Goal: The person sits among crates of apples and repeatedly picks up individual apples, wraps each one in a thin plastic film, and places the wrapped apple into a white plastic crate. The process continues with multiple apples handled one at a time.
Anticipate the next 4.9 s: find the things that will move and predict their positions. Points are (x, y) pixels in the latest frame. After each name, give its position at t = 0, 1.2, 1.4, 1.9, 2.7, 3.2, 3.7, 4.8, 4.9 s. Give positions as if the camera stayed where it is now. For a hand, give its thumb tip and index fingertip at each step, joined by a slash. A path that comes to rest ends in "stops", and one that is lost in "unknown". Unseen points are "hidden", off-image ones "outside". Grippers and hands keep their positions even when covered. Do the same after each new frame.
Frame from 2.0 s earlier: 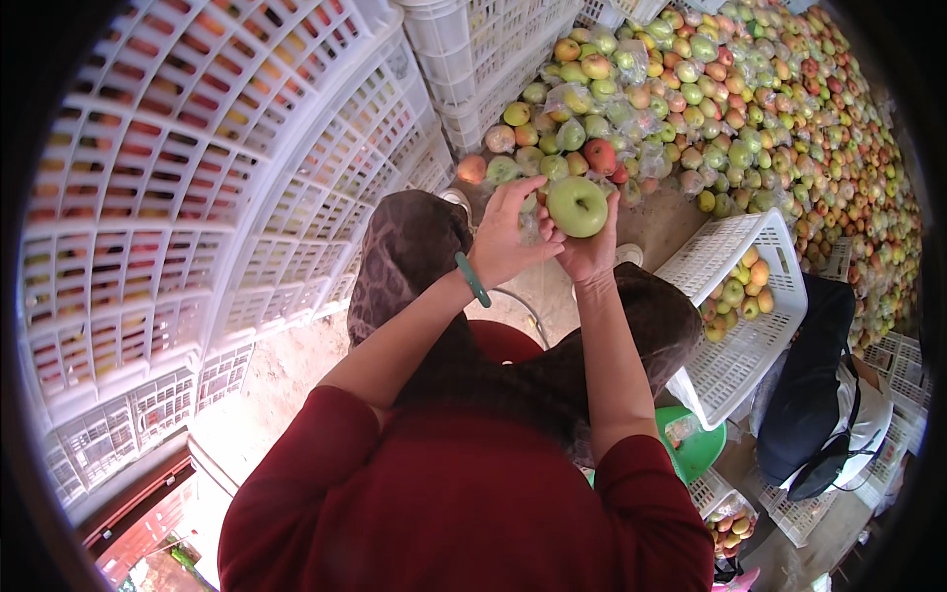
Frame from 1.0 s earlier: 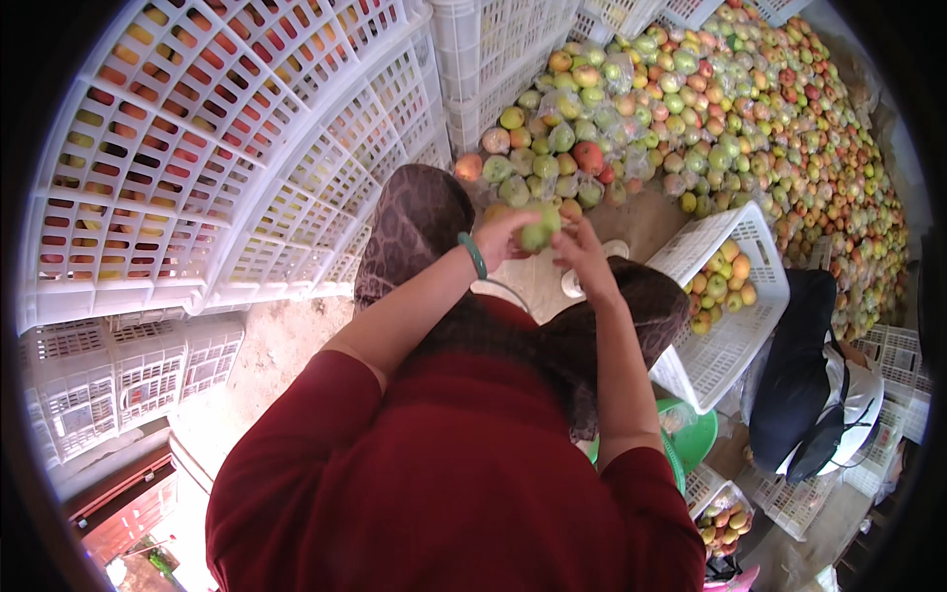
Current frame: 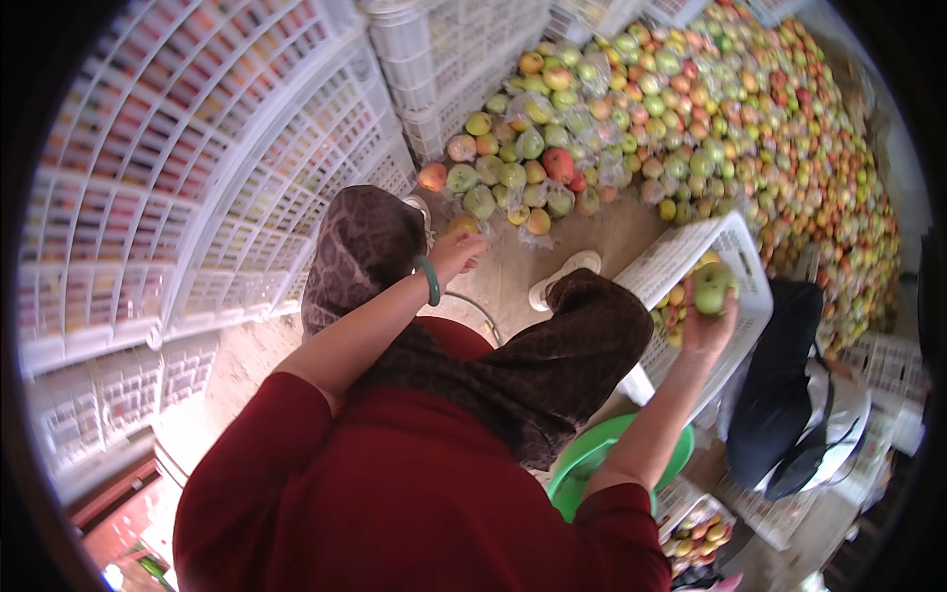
green apple: (715, 287) (655, 326) (655, 326) (655, 326) hidden hidden hidden hidden hidden
large red apple: (558, 164) (558, 164) (558, 164) (558, 164) (558, 164) (557, 163) (555, 163) (570, 121) (566, 124)
left hand: (485, 242)/(482, 244) (466, 270)/(465, 271) (467, 271)/(465, 272) (503, 202)/(505, 202) (486, 89)/(491, 93) (485, 90)/(491, 95) (493, 99)/(500, 104) (544, 109)/(563, 130) (545, 107)/(567, 128)
right hand: (729, 290)/(722, 272) (601, 331)/(614, 342) (594, 326)/(603, 336) (608, 323)/(612, 328) (545, 222)/(549, 217) (552, 182)/(574, 162) (549, 184)/(567, 156) (564, 153)/(584, 113) (556, 158)/(584, 112)

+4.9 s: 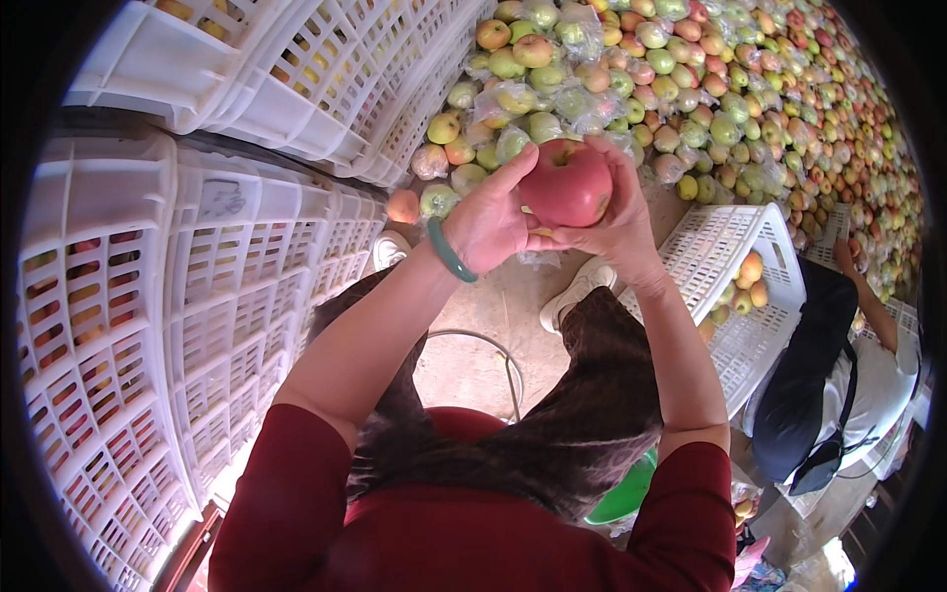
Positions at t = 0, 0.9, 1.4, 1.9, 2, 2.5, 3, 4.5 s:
large red apple: (565, 184) (562, 209) (565, 204) (567, 229) (574, 241) (559, 252) (418, 288) (352, 359)
left hand: (526, 147)/(564, 162) (559, 186)/(567, 158) (570, 248)/(539, 120) (567, 276)/(517, 130) (536, 241)/(510, 133) (427, 216)/(487, 189) (393, 253)/(425, 227) (334, 358)/(344, 346)
right hand: (554, 238)/(588, 140) (569, 265)/(598, 173) (558, 259)/(606, 165) (574, 264)/(597, 177) (593, 262)/(597, 184) (609, 227)/(548, 207) (432, 242)/(452, 239) (536, 267)/(529, 262)

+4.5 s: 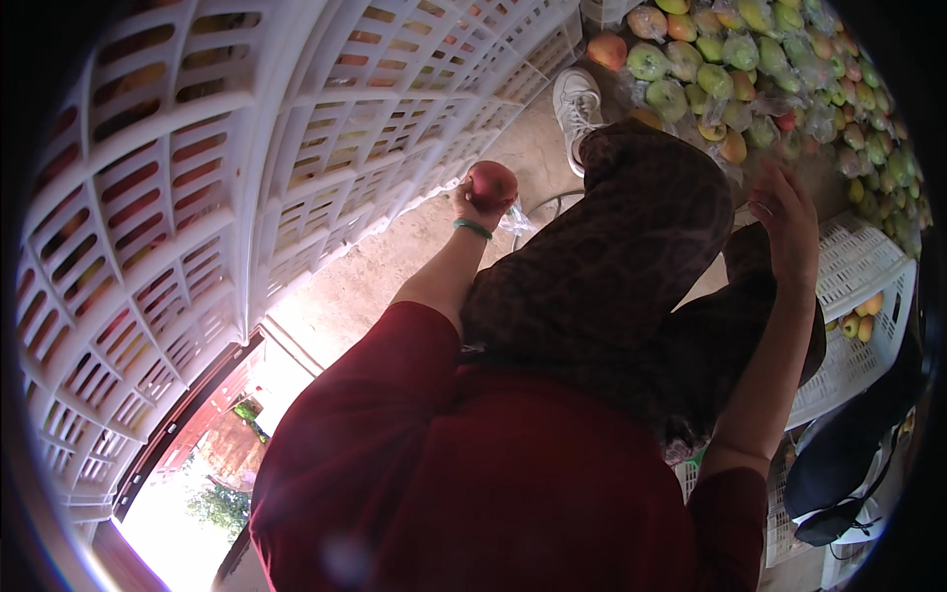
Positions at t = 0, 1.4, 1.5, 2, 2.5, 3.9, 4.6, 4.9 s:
large red apple: (491, 186) (690, 87) (657, 81) (584, 89) (606, 81) (522, 151) (526, 157) (534, 150)
left hand: (470, 180)/(482, 172) (633, 70)/(674, 46) (604, 72)/(643, 47) (539, 83)/(581, 65) (561, 78)/(599, 53) (506, 155)/(504, 146) (500, 172)/(501, 164) (501, 174)/(504, 168)
right hand: (778, 172)/(763, 163) (715, 191)/(754, 142) (714, 191)/(750, 142) (706, 169)/(725, 130) (684, 144)/(702, 109) (687, 197)/(689, 187) (617, 127)/(658, 139) (633, 127)/(653, 142)

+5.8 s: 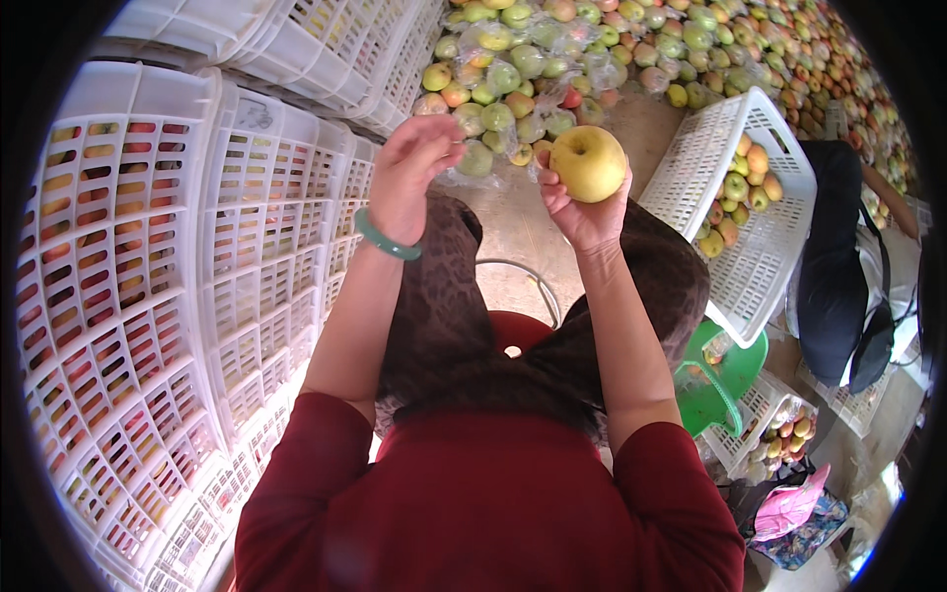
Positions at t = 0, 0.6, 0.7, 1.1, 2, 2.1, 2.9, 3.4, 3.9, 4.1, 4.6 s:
yellow apple: (587, 163) (631, 176) (631, 178) (612, 175) (382, 142) (385, 210) (403, 230) (411, 228) (406, 228) (403, 230) (397, 221)
pale green apple: (473, 158) (473, 158) (473, 158) (473, 158) (473, 158) (473, 158) (473, 158) (473, 158) (469, 158) (470, 159) (495, 161)
left hand: (445, 141)/(452, 122) (627, 142)/(631, 134) (625, 139)/(630, 135) (597, 138)/(600, 130) (396, 150)/(367, 123) (392, 210)/(370, 204) (414, 237)/(390, 224) (417, 241)/(399, 222) (410, 245)/(390, 223) (406, 249)/(385, 232) (403, 241)/(381, 234)
right hand: (624, 154)/(561, 135) (665, 164)/(606, 145) (663, 165)/(605, 148) (643, 162)/(590, 149) (577, 165)/(568, 163) (567, 175)/(560, 169) (533, 194)/(537, 190) (481, 184)/(496, 161) (463, 175)/(485, 149) (462, 178)/(485, 150) (484, 182)/(505, 153)

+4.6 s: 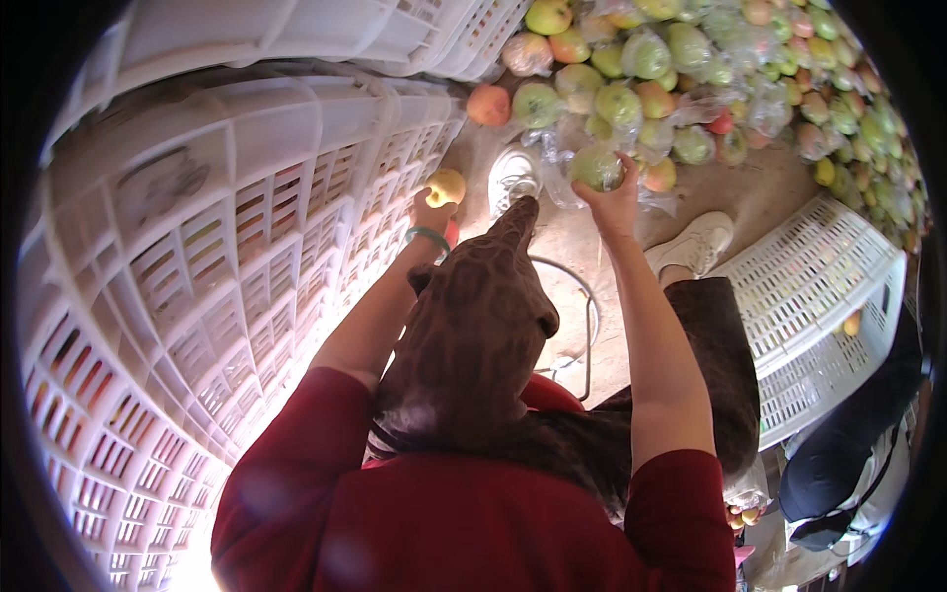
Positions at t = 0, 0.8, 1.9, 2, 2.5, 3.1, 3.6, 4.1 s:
pale green apple: (596, 167) (724, 358) (662, 247) (663, 257) (655, 258) (687, 293) (704, 289) (700, 283)
thin clear plastic film: (587, 169) (714, 355) (652, 221) (651, 234) (644, 239) (681, 288) (703, 294) (699, 285)
left hand: (448, 208)/(423, 188) (761, 320)/(747, 230) (645, 143)/(645, 132) (647, 147)/(648, 138) (647, 157)/(651, 160) (699, 224)/(694, 204) (736, 276)/(693, 193) (724, 270)/(688, 192)
right hand: (572, 182)/(611, 151) (770, 343)/(740, 243) (689, 262)/(694, 239) (699, 268)/(704, 241) (683, 258)/(686, 244) (693, 279)/(723, 261) (723, 292)/(738, 292) (726, 272)/(738, 280)

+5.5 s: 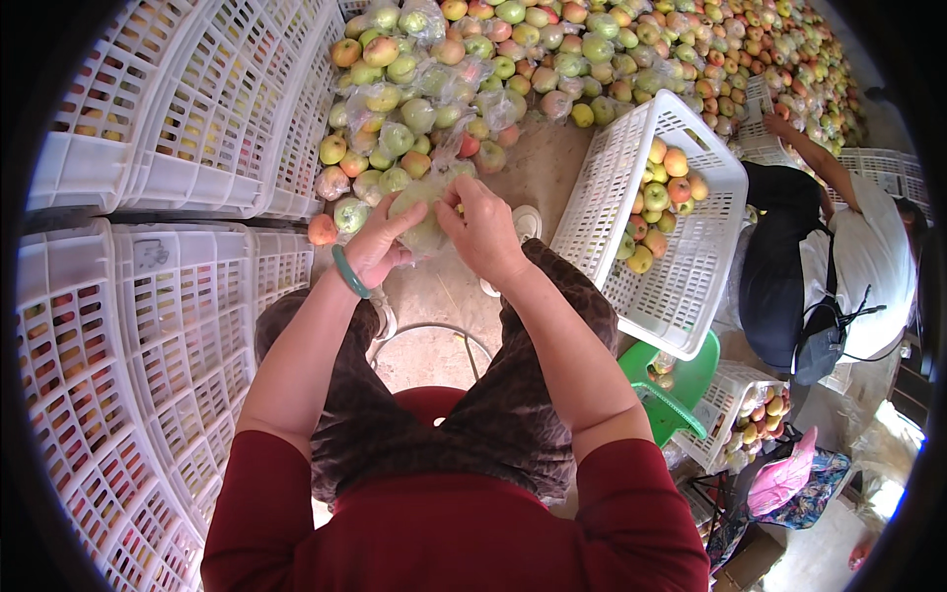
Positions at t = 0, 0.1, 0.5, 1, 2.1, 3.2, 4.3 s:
pale green apple: (420, 216) (416, 217) (420, 203) (414, 198) (417, 200) (420, 205) (451, 190)
thin clear plastic film: (425, 212) (421, 212) (425, 205) (417, 203) (422, 202) (412, 210) (407, 182)
left hand: (419, 203)/(418, 193) (416, 204)/(416, 193) (402, 186)/(424, 180) (380, 170)/(425, 171) (433, 217)/(410, 175) (433, 250)/(421, 160) (389, 167)/(393, 168)
right hand: (439, 204)/(452, 201) (440, 196)/(449, 198) (465, 178)/(452, 180) (462, 172)/(453, 175) (454, 200)/(461, 198) (450, 195)/(458, 174) (452, 216)/(472, 152)

